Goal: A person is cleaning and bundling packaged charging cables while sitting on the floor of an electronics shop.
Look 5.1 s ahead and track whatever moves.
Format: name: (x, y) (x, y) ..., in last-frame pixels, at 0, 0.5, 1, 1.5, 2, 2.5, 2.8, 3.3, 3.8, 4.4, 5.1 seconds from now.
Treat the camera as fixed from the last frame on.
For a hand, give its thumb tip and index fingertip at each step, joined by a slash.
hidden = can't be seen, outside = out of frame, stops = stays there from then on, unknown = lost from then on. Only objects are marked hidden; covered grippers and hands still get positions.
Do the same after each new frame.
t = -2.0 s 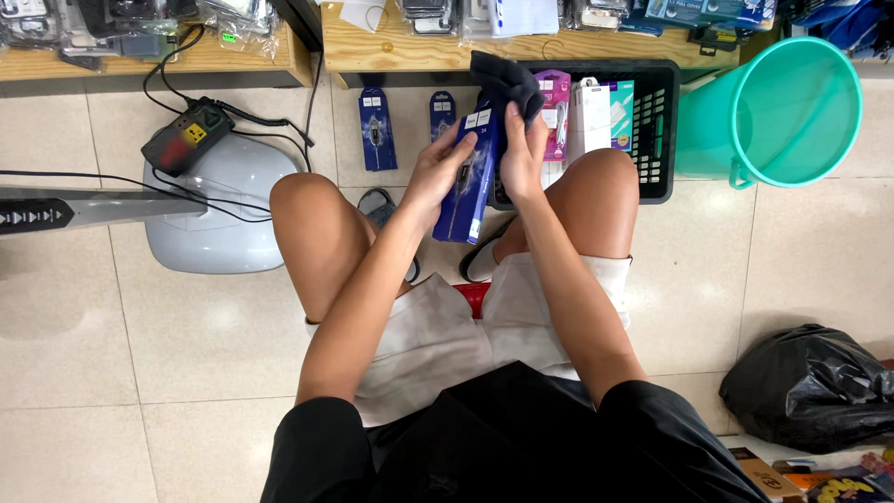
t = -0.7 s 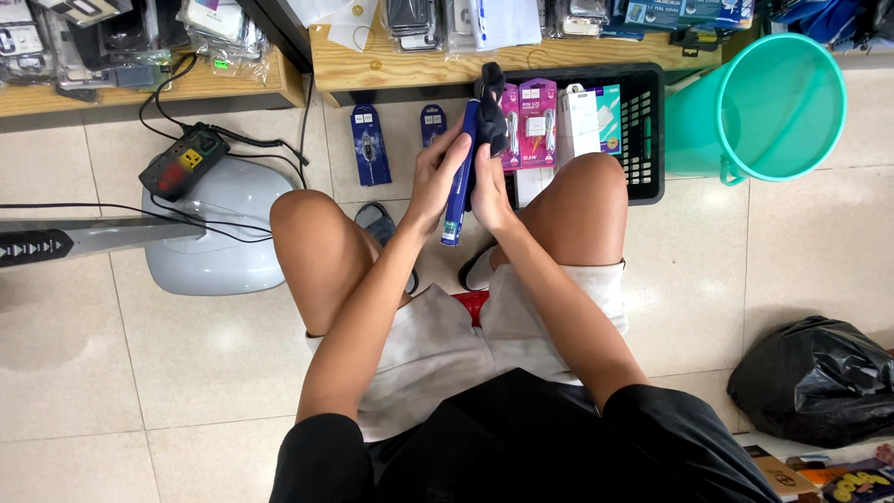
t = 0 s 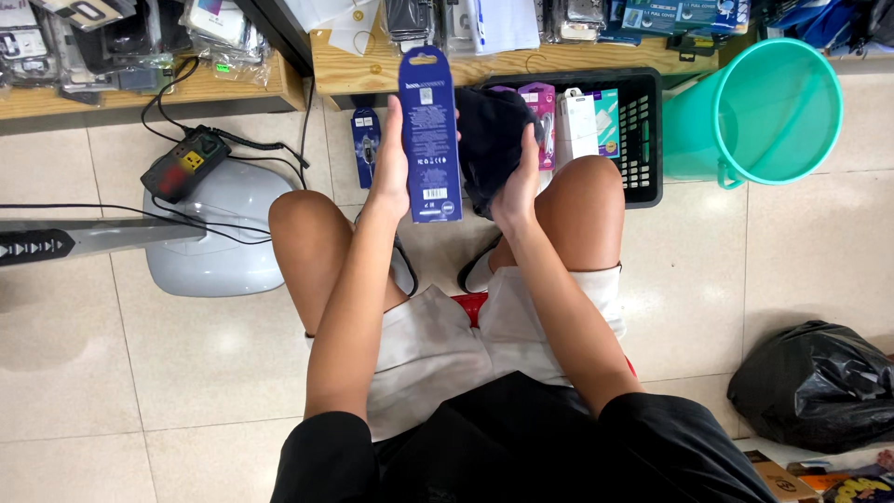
blue packaged charging cable: (430, 137) (401, 118) (449, 157) (455, 190) (450, 181) (447, 191) (444, 186) (407, 131) (373, 126) (338, 129) (390, 107)
dark cleaning cloth: (492, 144) (449, 181) (475, 131) (514, 120) (515, 128) (501, 128) (502, 129) (525, 139) (454, 146) (455, 206) (447, 209)
left hand: (397, 101)/(438, 99) (390, 93)/(356, 72) (445, 128)/(429, 96) (478, 175)/(476, 115) (462, 165)/(462, 109) (469, 174)/(470, 143) (463, 164)/(463, 145) (407, 99)/(392, 104) (336, 105)/(345, 115) (281, 127)/(312, 111) (408, 101)/(330, 86)
right hand: (530, 117)/(498, 108) (450, 190)/(426, 179) (472, 150)/(461, 123) (554, 107)/(522, 108) (474, 137)/(489, 127) (468, 141)/(478, 123) (466, 145)/(476, 126) (499, 125)/(508, 137) (453, 138)/(444, 147) (462, 186)/(464, 195) (432, 184)/(452, 195)

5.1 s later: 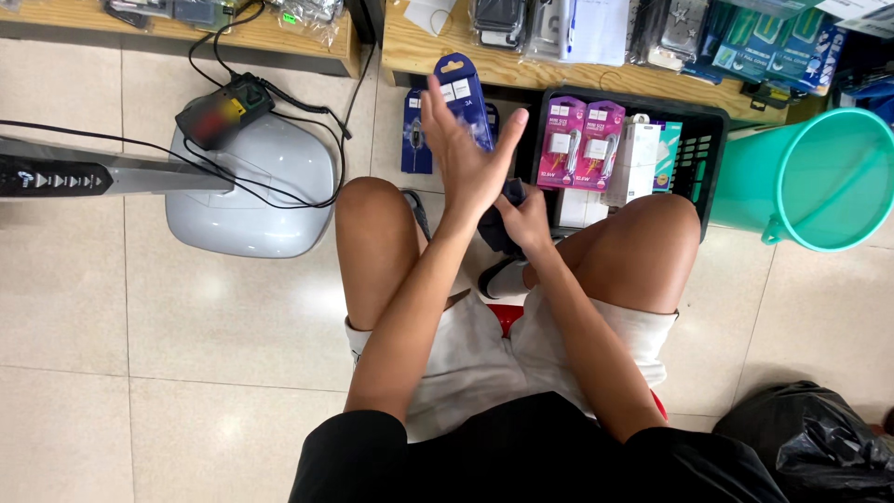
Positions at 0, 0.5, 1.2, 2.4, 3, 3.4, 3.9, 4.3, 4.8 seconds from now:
blue packaged charging cable: (465, 105) (422, 141) (412, 131) stops
blue packaged charging cable: (490, 126) (490, 126) (482, 144) (497, 104) (488, 128) (521, 116) (482, 109) (528, 165) (545, 189)
dark cleaning cloth: (501, 221) (432, 205) (457, 203) (526, 181) (581, 170) (520, 189) (496, 206) (548, 159) (595, 116)
left hand: (520, 116)/(429, 78) (589, 146)/(557, 107) (583, 125)/(559, 94) (478, 94)/(419, 67) (470, 91)/(499, 102) (498, 99)/(555, 115) (451, 91)/(490, 96) (525, 128)/(556, 140) (577, 206)/(584, 157)
right hand: (492, 192)/(511, 208) (427, 171)/(433, 186) (461, 169)/(479, 184) (493, 181)/(512, 151) (581, 155)/(586, 146) (505, 204)/(529, 148) (485, 234)/(484, 185) (539, 194)/(552, 128) (648, 140)/(616, 125)

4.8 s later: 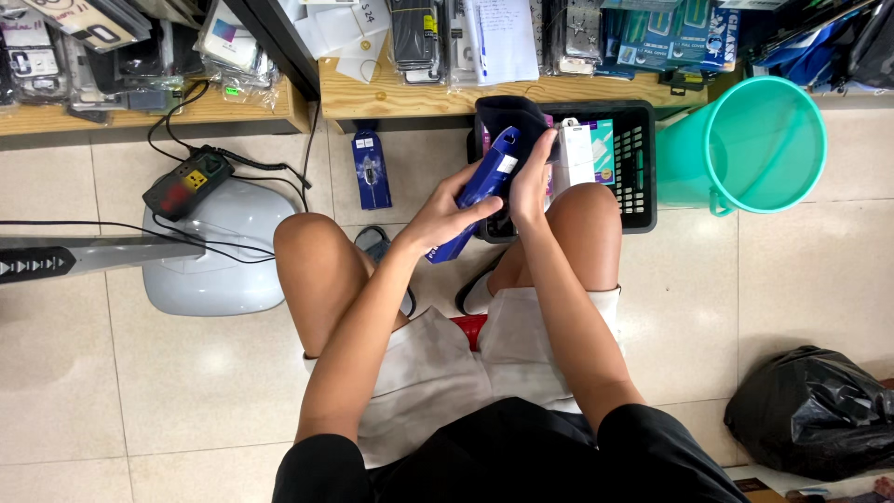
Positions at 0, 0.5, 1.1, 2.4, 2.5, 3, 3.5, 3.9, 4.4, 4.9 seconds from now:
blue packaged charging cable: (476, 193) (397, 127) (407, 146) (459, 196) (460, 202) (462, 181) (418, 135) (443, 138) (473, 162) (479, 203)
dark cleaning cloth: (508, 120) (463, 201) (457, 209) (486, 175) (495, 163) (519, 157) (492, 172) (432, 214) (471, 188) (529, 140)
left hand: (501, 201)/(501, 157) (373, 104)/(353, 89) (388, 121)/(372, 106) (460, 161)/(453, 131) (467, 170)/(462, 138) (431, 153)/(464, 128) (405, 127)/(414, 115) (404, 128)/(446, 136) (446, 152)/(485, 159) (485, 201)/(493, 158)
right hand: (552, 132)/(534, 126) (478, 201)/(456, 181) (449, 206)/(432, 177) (476, 171)/(478, 160) (488, 159)/(492, 150) (581, 140)/(524, 119) (484, 177)/(487, 146) (425, 231)/(413, 205) (461, 181)/(452, 166) (527, 127)/(540, 135)

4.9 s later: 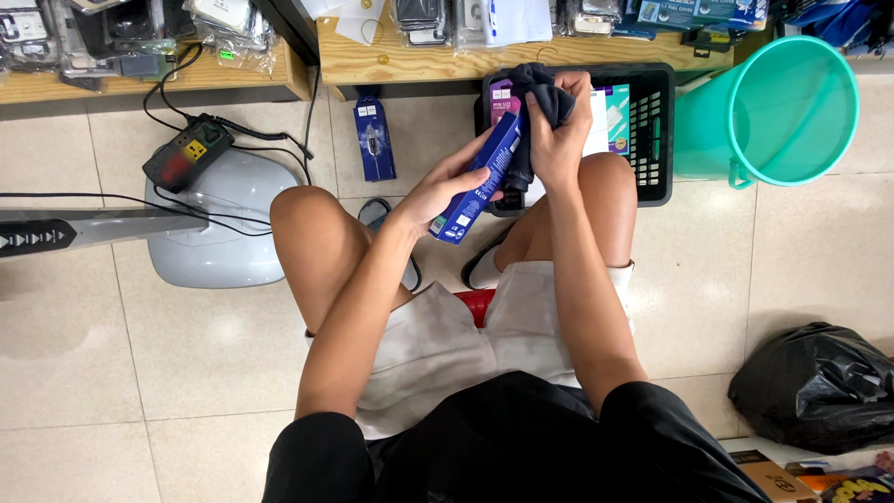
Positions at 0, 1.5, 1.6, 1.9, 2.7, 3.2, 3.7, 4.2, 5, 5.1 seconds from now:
blue packaged charging cable: (483, 175) (457, 147) (458, 157) (468, 163) (396, 123) (405, 104) (474, 161) (472, 158) (481, 163) (478, 155)
dark cleaning cloth: (538, 106) (486, 126) (493, 114) (535, 90) (433, 189) (492, 141) (519, 126) (522, 157) (524, 140) (524, 141)
left hand: (489, 173)/(499, 127) (450, 132)/(454, 107) (452, 139)/(457, 117) (461, 146)/(473, 125) (381, 93)/(402, 108) (419, 82)/(407, 83) (489, 187)/(479, 121) (485, 166)/(487, 98) (487, 190)/(492, 121) (482, 182)/(489, 115)
right hand: (536, 92)/(549, 101) (473, 128)/(495, 134) (481, 119)/(493, 126) (527, 87)/(535, 97) (431, 185)/(416, 173) (510, 114)/(517, 122) (503, 131)/(501, 114) (509, 150)/(501, 142) (518, 133)/(506, 113) (517, 131)/(509, 112)

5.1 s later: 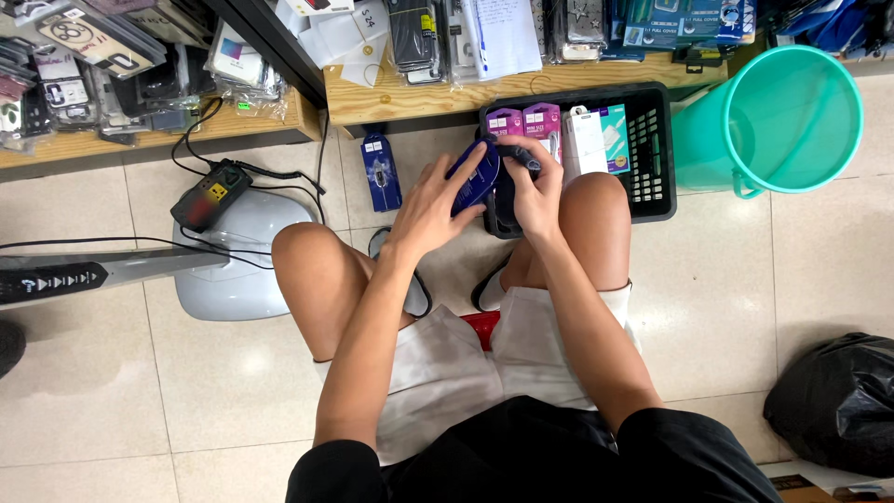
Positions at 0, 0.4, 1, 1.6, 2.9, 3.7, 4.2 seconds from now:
blue packaged charging cable: (474, 182) (474, 179) (477, 179) (486, 177) (429, 155) (464, 160) (459, 164)
dark cleaning cloth: (515, 166) (519, 166) (520, 163) (517, 155) (522, 143) (810, 171) (833, 107)
left hand: (479, 207)/(481, 144) (479, 207)/(484, 145) (478, 211)/(490, 143) (480, 208)/(499, 151) (399, 130)/(399, 112) (460, 121)/(438, 112) (456, 128)/(427, 119)
right hand: (508, 157)/(498, 140) (508, 156)/(503, 138) (500, 158)/(500, 155) (515, 131)/(527, 144) (561, 144)/(538, 153) (851, 111)/(864, 154) outside

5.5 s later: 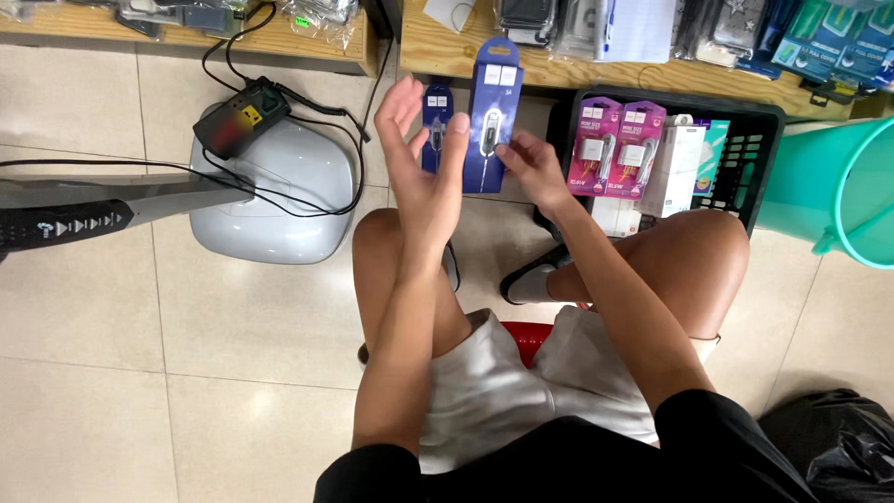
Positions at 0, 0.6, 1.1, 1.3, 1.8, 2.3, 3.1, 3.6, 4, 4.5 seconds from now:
blue packaged charging cable: (490, 119) (437, 139) stops
yellow rubber band: (457, 60) (457, 60) (457, 60) (457, 60) hidden hidden (554, 139) (558, 136) (527, 160) hidden
left hand: (462, 120)/(404, 81) (565, 164)/(552, 137) (573, 162)/(566, 136) (574, 157)/(564, 133) (569, 138)/(562, 121) (538, 107)/(533, 93) (537, 145)/(541, 138) (540, 151)/(543, 154) (529, 186)/(529, 164) (403, 136)/(388, 133)
right hand: (495, 145)/(494, 139) (448, 152)/(459, 140) (432, 152)/(463, 144) (433, 139)/(466, 132) (463, 46)/(474, 41) (459, 74)/(457, 80) (631, 176)/(620, 182) (619, 191)/(615, 174) (607, 172)/(572, 115) (465, 146)/(472, 154)

